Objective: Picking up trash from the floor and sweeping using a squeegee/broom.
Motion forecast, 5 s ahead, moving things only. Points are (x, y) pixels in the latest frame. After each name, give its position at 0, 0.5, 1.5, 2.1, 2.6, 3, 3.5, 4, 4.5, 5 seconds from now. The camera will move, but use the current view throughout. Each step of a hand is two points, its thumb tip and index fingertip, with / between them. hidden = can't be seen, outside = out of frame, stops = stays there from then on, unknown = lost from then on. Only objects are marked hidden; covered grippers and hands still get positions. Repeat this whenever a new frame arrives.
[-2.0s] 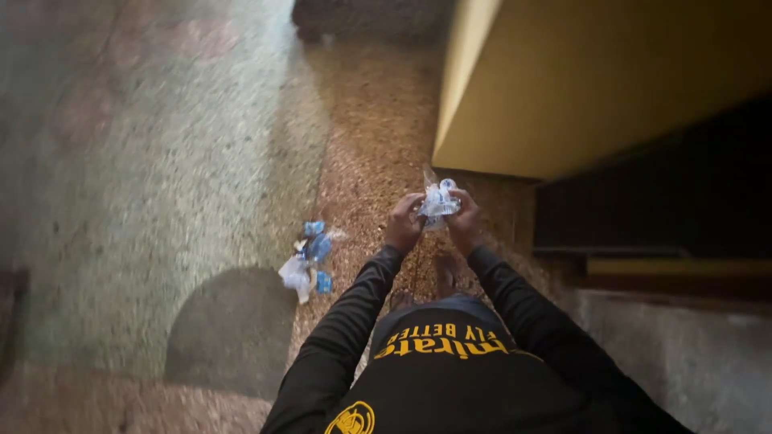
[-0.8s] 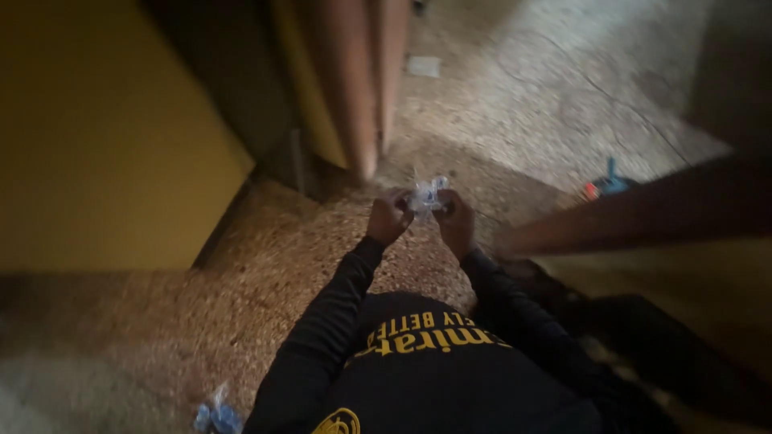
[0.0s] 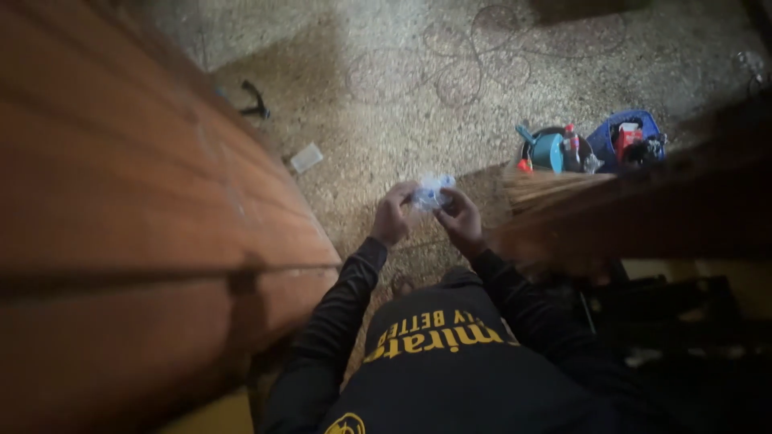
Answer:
crumpled clear plastic sachets: (429, 193) (439, 89) outside (619, 1) (642, 65) (629, 122) stops
left hand: (418, 208)/(417, 186) (422, 99)/(428, 80) outside outside (624, 51)/(642, 59) (611, 109)/(626, 119) (600, 112)/(610, 123) (620, 48)/(635, 61) outside/(635, 18) (530, 27)/(537, 45)
right hand: (435, 210)/(440, 191) (440, 103)/(446, 91) outside (602, 12)/(616, 8) (630, 62)/(643, 62) (614, 113)/(629, 118) (609, 122)/(621, 126) (618, 39)/(630, 53) outside/(636, 7) (512, 19)/(514, 28)

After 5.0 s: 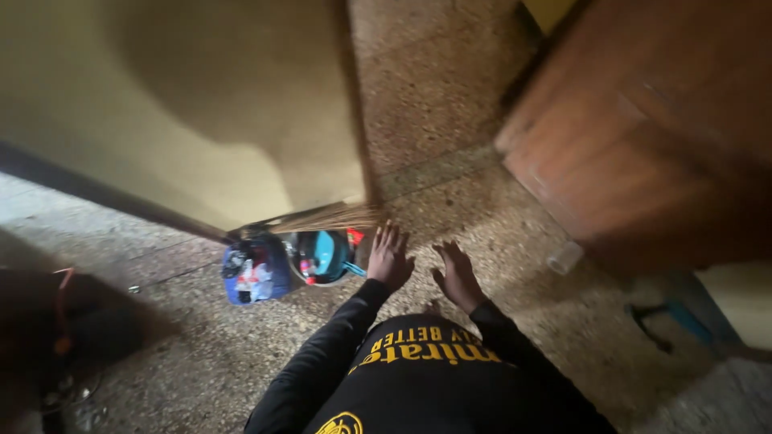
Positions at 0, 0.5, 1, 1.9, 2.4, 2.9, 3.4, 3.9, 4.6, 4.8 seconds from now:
left hand: (414, 258)/(408, 231) (444, 187)/(440, 169) (448, 87)/(442, 66) outside outside outside outside outside outside outside
right hand: (433, 267)/(436, 244) (463, 194)/(467, 174) (457, 77)/(459, 61) outside outside outside outside outside outside outside

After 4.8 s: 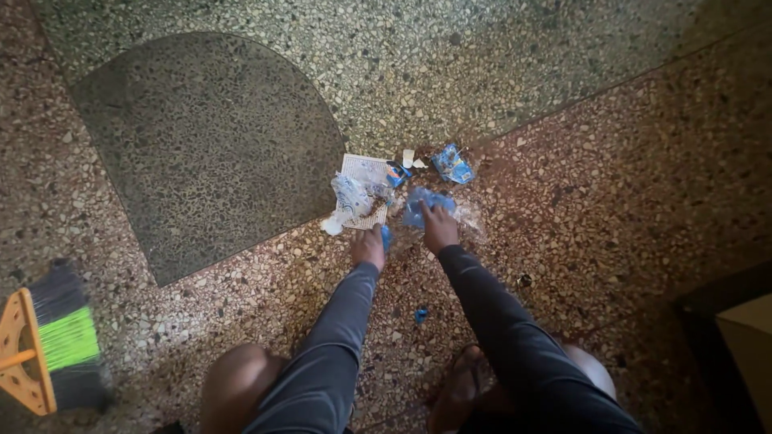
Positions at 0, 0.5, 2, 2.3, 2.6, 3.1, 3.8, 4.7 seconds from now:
flat blue packet: (382, 237) (412, 231) (421, 216) (416, 216) (416, 227) (570, 409) hidden hidden
crumpled blue wrappers: (427, 206) (440, 178) (454, 182) (429, 190) (424, 194) (564, 268) hidden hidden
left hand: (377, 241)/(378, 230) (413, 213)/(410, 206) (414, 206)/(411, 201) (410, 196)/(406, 192) (419, 200)/(409, 195) (551, 275)/(503, 223) unknown
right hand: (430, 224)/(422, 201) (441, 187)/(447, 180) (465, 184)/(469, 181) (432, 193)/(445, 174) (422, 206)/(433, 186) (527, 323)/(561, 260) unknown

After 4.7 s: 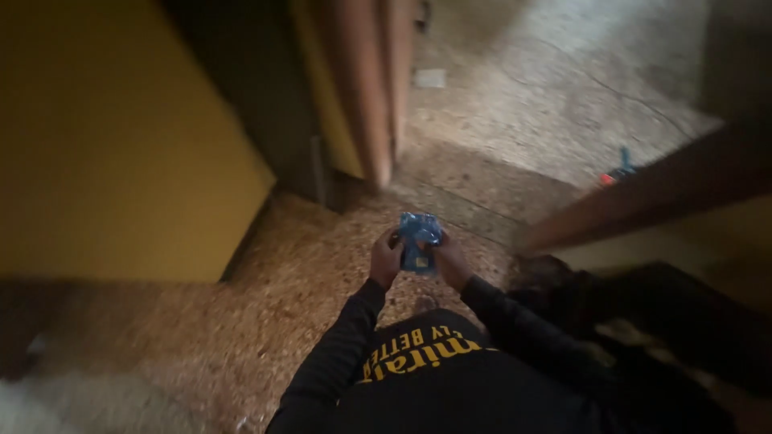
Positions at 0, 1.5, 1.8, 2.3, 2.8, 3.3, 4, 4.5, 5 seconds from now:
flat blue packet: (419, 256) (627, 32) (674, 14) (745, 6) outside outside (759, 210) (754, 208) (749, 207)
crumpled blue wrappers: (420, 229) (644, 23) (693, 11) (763, 17) outside outside (757, 216) (728, 224) (745, 211)
left hand: (402, 243)/(401, 234) (625, 21)/(632, 20) outside outside/(743, 10) outside outside (763, 185)/(768, 196) (738, 196)/(737, 211) (740, 200)/(738, 211)
right hand: (419, 246)/(420, 232) (645, 24)/(648, 21) (684, 21)/(690, 17) (754, 14)/(766, 10) outside outside (742, 208)/(745, 216) (719, 212)/(719, 216) (752, 200)/(754, 207)

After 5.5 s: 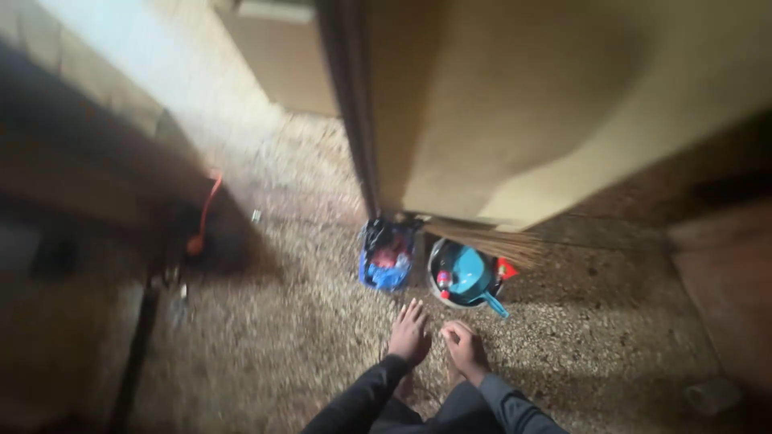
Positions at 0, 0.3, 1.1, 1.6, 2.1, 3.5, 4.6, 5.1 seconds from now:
left hand: (428, 340)/(427, 316) (483, 356)/(484, 323) (666, 363)/(670, 347) (725, 257)/(731, 239) (730, 163)/(729, 145) outside outside outside
right hand: (441, 332)/(447, 333) (486, 357)/(491, 329) (705, 389)/(702, 379) (751, 281)/(749, 267) (753, 179)/(763, 164) outside outside outside

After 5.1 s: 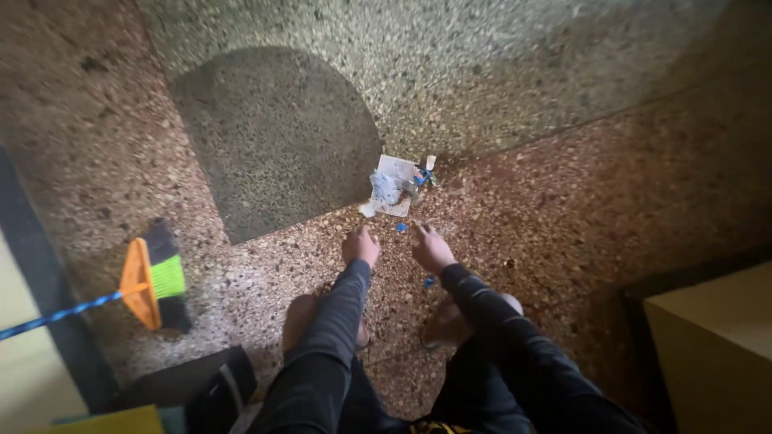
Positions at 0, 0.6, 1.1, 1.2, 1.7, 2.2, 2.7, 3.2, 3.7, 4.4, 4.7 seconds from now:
printed paper with crumpled white plastic: (392, 186) (392, 186) (392, 179) (393, 179) (391, 180) (382, 190) (400, 216) (410, 231) (412, 214) (425, 225) (431, 226)
small blue and black wrapper: (422, 177) (419, 171) (406, 185) (407, 184) (396, 192) (382, 199) (390, 219) hidden hidden hidden hidden
clear plastic scrap: hidden (458, 192) (458, 192) (458, 192) (458, 192) (458, 192) (452, 189) (447, 186) (442, 183) (450, 199) (447, 198)
left hand: (377, 238)/(369, 230) (383, 194)/(346, 203) (390, 183)/(377, 190) (392, 186)/(383, 191) (389, 187)/(373, 179) (371, 192)/(368, 185) (396, 200)/(394, 196) (397, 228)/(406, 214) (405, 207)/(401, 204) (418, 221)/(429, 198) (425, 218)/(432, 205)
right hand: (414, 247)/(413, 227) (402, 195)/(412, 168) (392, 204)/(394, 188) (399, 199)/(395, 189) (402, 192)/(397, 188) (436, 177)/(428, 163) (436, 166)/(439, 161) (449, 189)/(457, 178) (446, 183)/(454, 184) (455, 207)/(465, 207) (440, 211)/(453, 211)

